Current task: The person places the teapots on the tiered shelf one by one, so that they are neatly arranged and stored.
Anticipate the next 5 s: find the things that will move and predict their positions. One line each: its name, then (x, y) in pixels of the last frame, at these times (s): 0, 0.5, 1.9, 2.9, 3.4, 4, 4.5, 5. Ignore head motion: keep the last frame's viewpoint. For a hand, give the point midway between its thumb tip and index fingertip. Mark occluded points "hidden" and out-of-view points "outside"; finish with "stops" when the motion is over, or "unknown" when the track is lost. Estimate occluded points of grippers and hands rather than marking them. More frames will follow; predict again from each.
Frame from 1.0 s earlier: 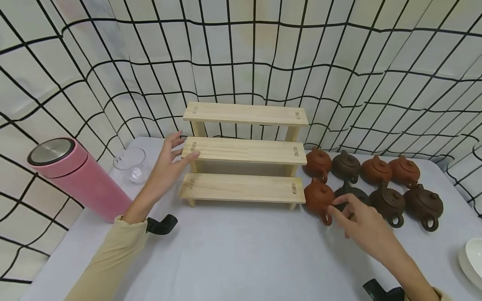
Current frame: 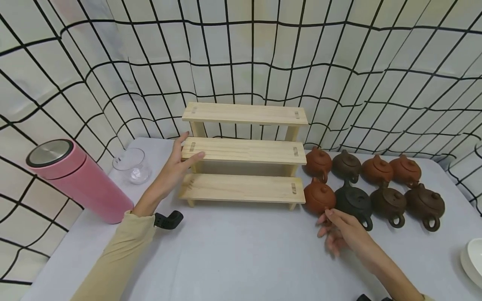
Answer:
red clay teapot: (319, 198) (319, 198) (280, 144) (214, 99) (209, 98) stops
right hand: (310, 214) (312, 216) (278, 171) (205, 118) (199, 116) (192, 115) (189, 116) (212, 131)

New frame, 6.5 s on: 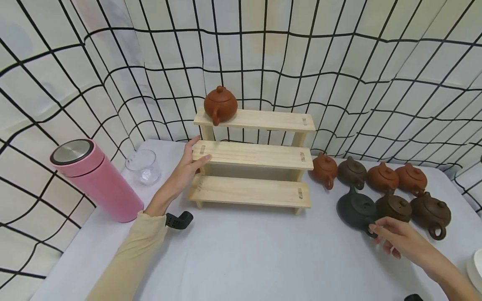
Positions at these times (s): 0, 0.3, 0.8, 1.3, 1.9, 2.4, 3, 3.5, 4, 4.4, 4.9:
black clay teapot: (356, 210) (356, 210) (356, 210) (357, 211) (358, 176) (304, 132) (269, 108) (264, 110) stops
right hand: (360, 226) (358, 229) (355, 230) (361, 228) (363, 201) (306, 153) (268, 123) (261, 122) (251, 122) (248, 122) (269, 138)

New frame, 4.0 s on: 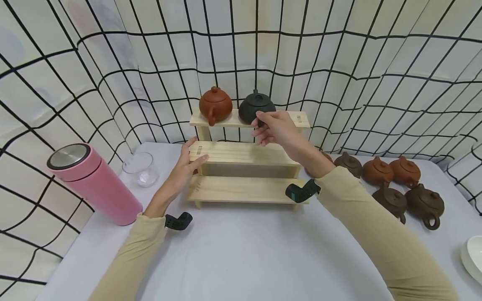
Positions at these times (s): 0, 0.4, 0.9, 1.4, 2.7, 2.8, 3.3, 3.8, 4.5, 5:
dark brown clay teapot: (391, 201) (391, 201) (391, 201) (391, 201) (389, 204) (389, 204) (388, 204) (386, 204) (366, 165) (312, 117)
right hand: (246, 121) (243, 122) (265, 136) (327, 169) (383, 219) (380, 220) (381, 218) (379, 219) (364, 187) (310, 135)

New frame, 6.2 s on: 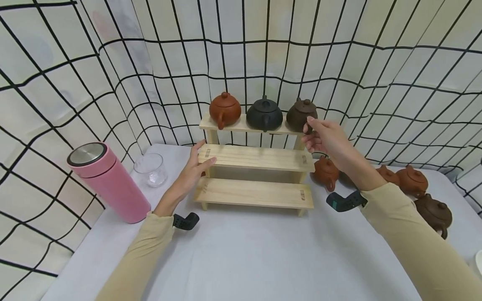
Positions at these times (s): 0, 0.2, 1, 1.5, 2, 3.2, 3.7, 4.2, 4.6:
dark brown clay teapot: (434, 213) (434, 213) (434, 213) (434, 213) (434, 213) (429, 214) (431, 214) (433, 204) (377, 173)
right hand: (295, 126) (294, 126) (326, 158) (422, 202) (408, 218) (398, 202) (400, 205) (398, 200) (349, 193)

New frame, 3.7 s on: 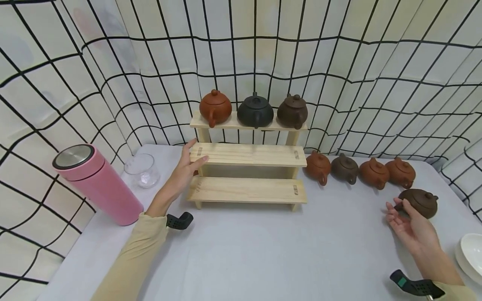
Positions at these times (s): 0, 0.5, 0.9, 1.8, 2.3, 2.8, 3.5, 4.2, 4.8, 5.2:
dark brown clay teapot: (418, 203) (420, 193) (366, 165) (225, 154) (217, 149) (213, 148) stops
right hand: (389, 196) (387, 192) (340, 186) (214, 179) (206, 168) (200, 167) (204, 166) (298, 183) (321, 184) (310, 179)

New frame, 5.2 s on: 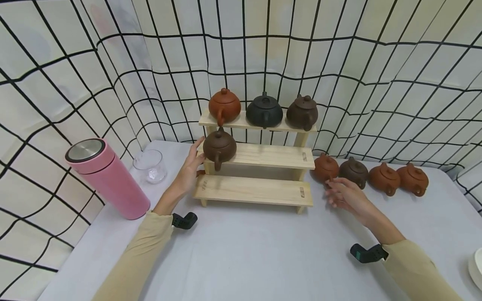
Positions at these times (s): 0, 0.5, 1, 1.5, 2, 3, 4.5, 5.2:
red clay teapot: (325, 168) (325, 167) (325, 167) (342, 156) (334, 151) (262, 149) (258, 149) (258, 149)
right hand: (318, 182) (313, 180) (316, 181) (334, 172) (341, 176) (260, 167) (322, 169) (356, 186)

